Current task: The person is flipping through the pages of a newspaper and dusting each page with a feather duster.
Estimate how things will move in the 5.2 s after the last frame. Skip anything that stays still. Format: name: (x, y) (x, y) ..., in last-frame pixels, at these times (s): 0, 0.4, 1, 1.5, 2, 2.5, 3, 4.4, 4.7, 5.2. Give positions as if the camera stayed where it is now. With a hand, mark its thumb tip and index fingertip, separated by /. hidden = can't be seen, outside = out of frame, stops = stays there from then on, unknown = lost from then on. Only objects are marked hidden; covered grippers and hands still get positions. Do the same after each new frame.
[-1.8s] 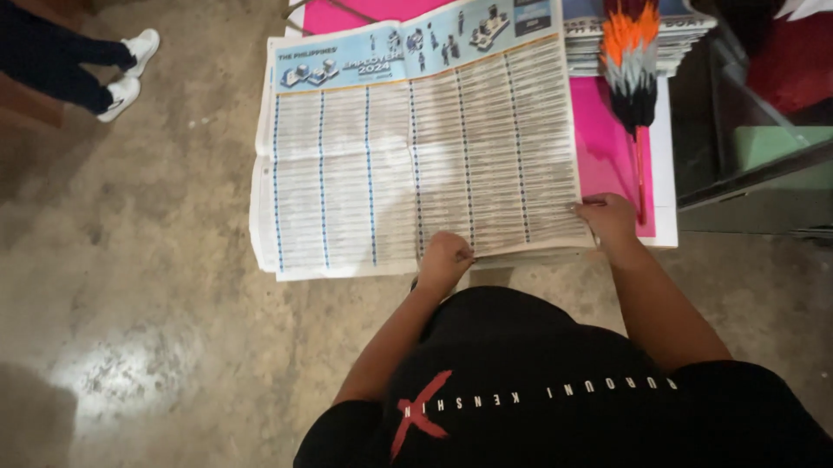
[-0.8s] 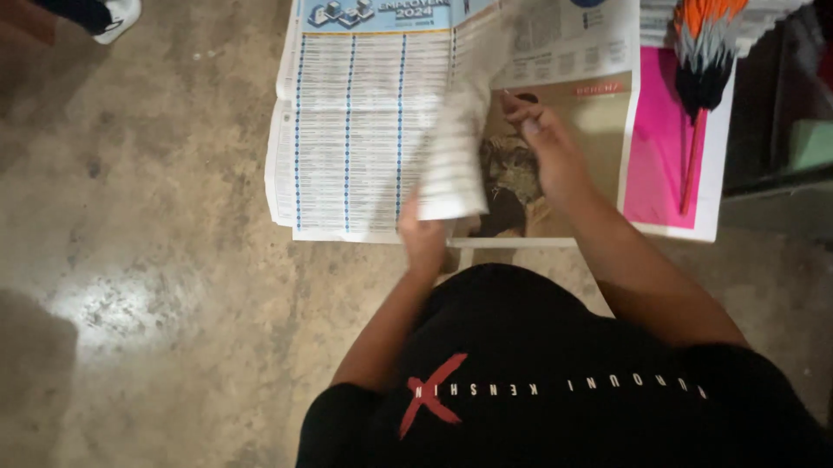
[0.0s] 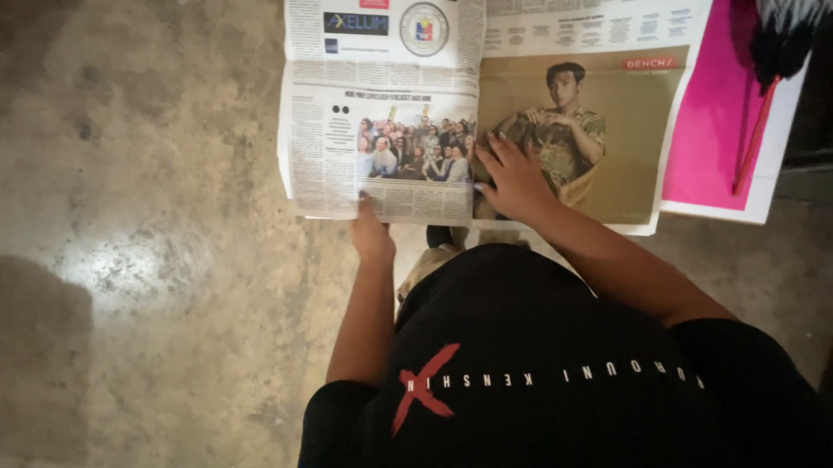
open newspaper: (479, 65) (494, 67) (511, 67) (511, 67) (511, 67) (511, 67) (516, 62) (510, 47) stops
multicolored feather duster: (785, 23) (785, 23) (785, 23) (785, 23) (814, 40) (805, 30) (793, 18) (793, 18) (775, 8) (786, 16)
left hand: (361, 196)/(363, 186) (327, 196)/(316, 186) (390, 168)/(373, 159) (516, 225)/(536, 182) (502, 214)/(523, 178) (360, 134)/(289, 117) (348, 155)/(312, 143) (470, 177)/(487, 142) (503, 205)/(523, 177) (498, 208)/(518, 184)
right hand: (483, 190)/(479, 148) (479, 189)/(474, 148) (549, 171)/(550, 132) (744, 179)/(788, 144) (748, 143)/(774, 139) (697, 165)/(709, 166) (681, 184)/(677, 183) (733, 116)/(753, 110) (720, 131)/(741, 122) (746, 131)/(747, 129)

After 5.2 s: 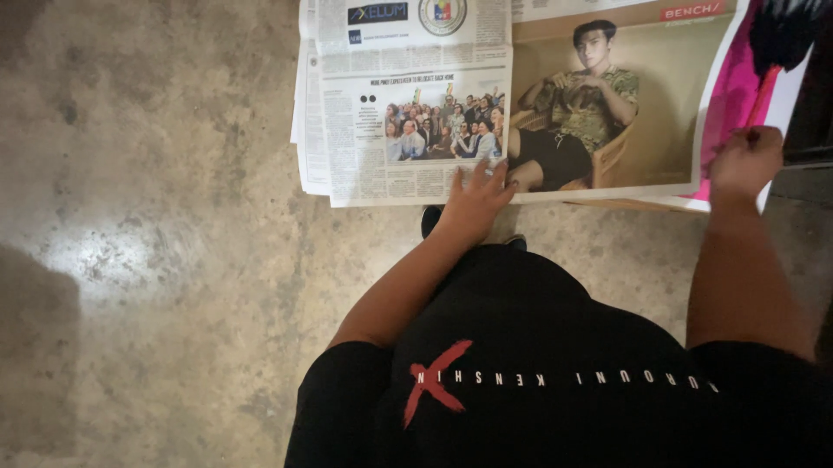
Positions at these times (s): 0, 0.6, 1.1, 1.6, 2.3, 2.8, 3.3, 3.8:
multicolored feather duster: (786, 18) (608, 159) (560, 115) (578, 17) outside (368, 72) (407, 169) (376, 155)
left hand: (492, 206)/(513, 182) (494, 208)/(517, 183) (491, 216)/(513, 187) (490, 213)/(515, 186) (512, 211)/(521, 171) (417, 190)/(418, 176) (369, 260)/(370, 253) (338, 230)/(342, 226)
right hand: (740, 134)/(740, 131) (625, 281)/(628, 251) (592, 238)/(591, 211) (600, 148)/(607, 110) (628, 105)/(640, 73) (492, 186)/(482, 154) (492, 184)/(482, 161) (492, 185)/(478, 164)

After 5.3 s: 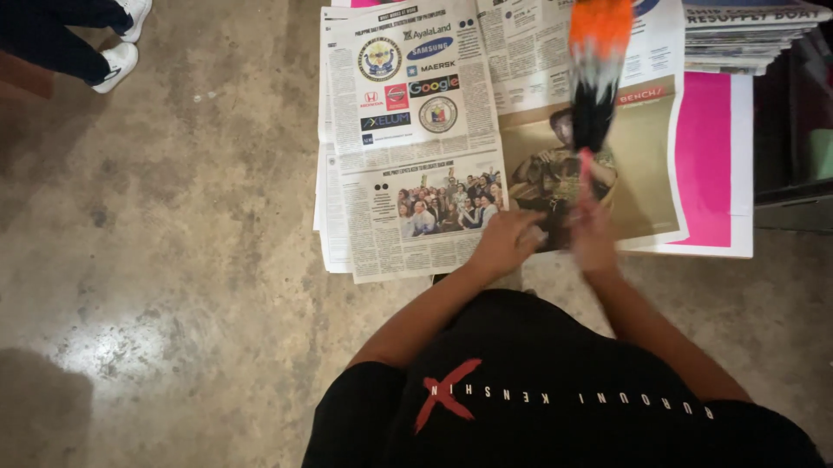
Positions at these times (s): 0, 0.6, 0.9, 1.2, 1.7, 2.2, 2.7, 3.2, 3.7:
multicolored feather duster: (597, 72) (757, 73) (778, 77) stops
left hand: (539, 241)/(541, 218) (522, 258)/(529, 229) (526, 260)/(531, 231) (522, 262)/(529, 230) (519, 262)/(530, 229) (561, 274)/(538, 197) (458, 247)/(459, 235) (421, 252)/(418, 246) (369, 221)/(326, 217)
right hand: (575, 214)/(575, 207) (725, 209)/(746, 171) (670, 201)/(687, 187) (667, 203)/(677, 200) (676, 202)/(681, 199) (628, 174)/(632, 171) (488, 205)/(481, 199) (517, 219)/(522, 181) (574, 172)/(592, 145)

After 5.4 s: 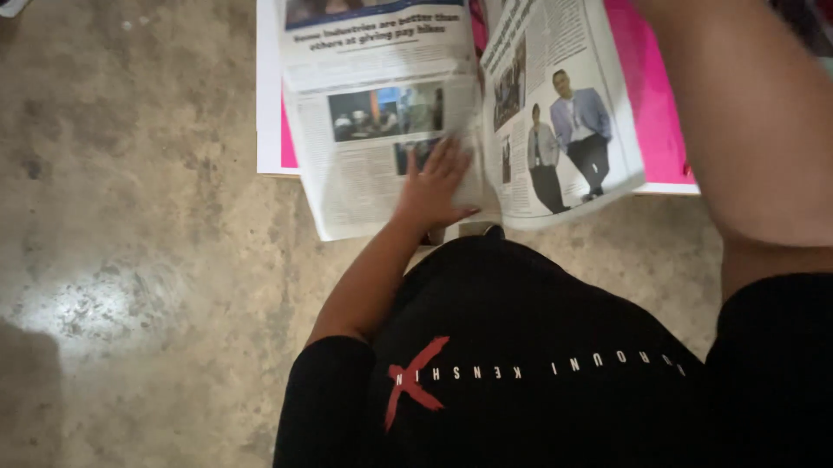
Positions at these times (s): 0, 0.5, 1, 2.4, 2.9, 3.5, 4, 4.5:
open newspaper: (478, 75) (477, 81) (486, 109) (487, 91) (476, 87) stops
multicolored feather duster: (816, 82) (816, 82) (816, 82) (816, 82) (816, 82) (752, 54) (643, 168) (704, 180)
left hand: (478, 217)/(468, 155) (479, 205)/(483, 166) (488, 149)/(475, 98) (331, 187)/(320, 188) (317, 176)/(316, 164) (312, 173)/(309, 161) (490, 226)/(504, 189) (495, 230)/(511, 195)

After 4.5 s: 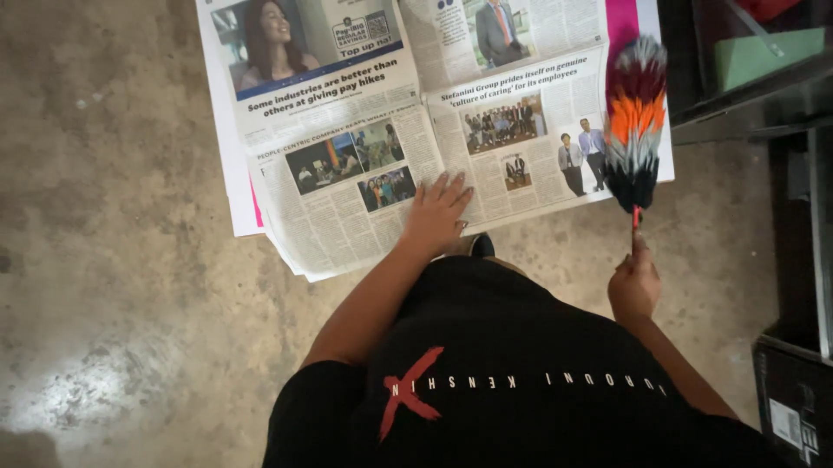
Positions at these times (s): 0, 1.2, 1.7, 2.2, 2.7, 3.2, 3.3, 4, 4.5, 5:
multicolored feather duster: (634, 148) (585, 11) (354, 115) (358, 209) (267, 229) (271, 159) (313, 144) (249, 91) (340, 53) (680, 15)
left hand: (460, 227)/(470, 191) (456, 221)/(464, 193) (442, 183)/(444, 168) (352, 289)/(348, 281) (301, 303)/(297, 298) (271, 246)/(274, 244) (282, 225)/(282, 216) (246, 170)/(245, 158) (396, 165)/(399, 159) (493, 236)/(503, 195)
right hand: (622, 264)/(630, 237) (619, 133)/(616, 91) (453, 202)/(445, 170) (416, 209)/(404, 157) (413, 218)/(406, 159) (420, 212)/(407, 168) (423, 211)/(409, 170) (428, 215)/(413, 175) (421, 202)/(420, 171) (630, 139)/(633, 117)

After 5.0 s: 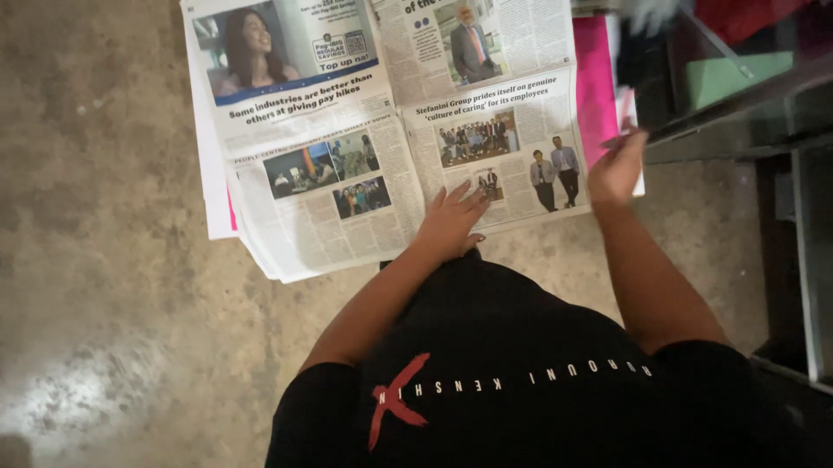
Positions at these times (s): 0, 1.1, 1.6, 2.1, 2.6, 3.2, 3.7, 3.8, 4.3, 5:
open newspaper: (396, 110) (396, 110) (393, 110) (390, 112) (383, 103) (390, 108) (415, 122) (411, 115) (430, 107) (411, 108)
multicolored feather duster: (644, 26) (657, 10) (657, 10) (657, 10) (657, 10) (657, 10) (657, 10) (657, 10) (657, 10) (639, 27)
left hand: (478, 240)/(487, 200) (475, 237)/(480, 196) (491, 239)/(480, 185) (521, 212)/(478, 155) (385, 211)/(387, 203) (318, 243)/(311, 234) (402, 214)/(381, 188) (440, 209)/(430, 172) (441, 253)/(450, 195) (447, 249)/(450, 200)
right hand: (610, 146)/(613, 124) (570, 145)/(581, 140) (566, 131)/(568, 125) (510, 98)/(516, 96) (540, 60)/(552, 55) (469, 3)/outside (395, 17)/(404, 8) (399, 9)/(409, 1) outside (615, 101)/(639, 91)

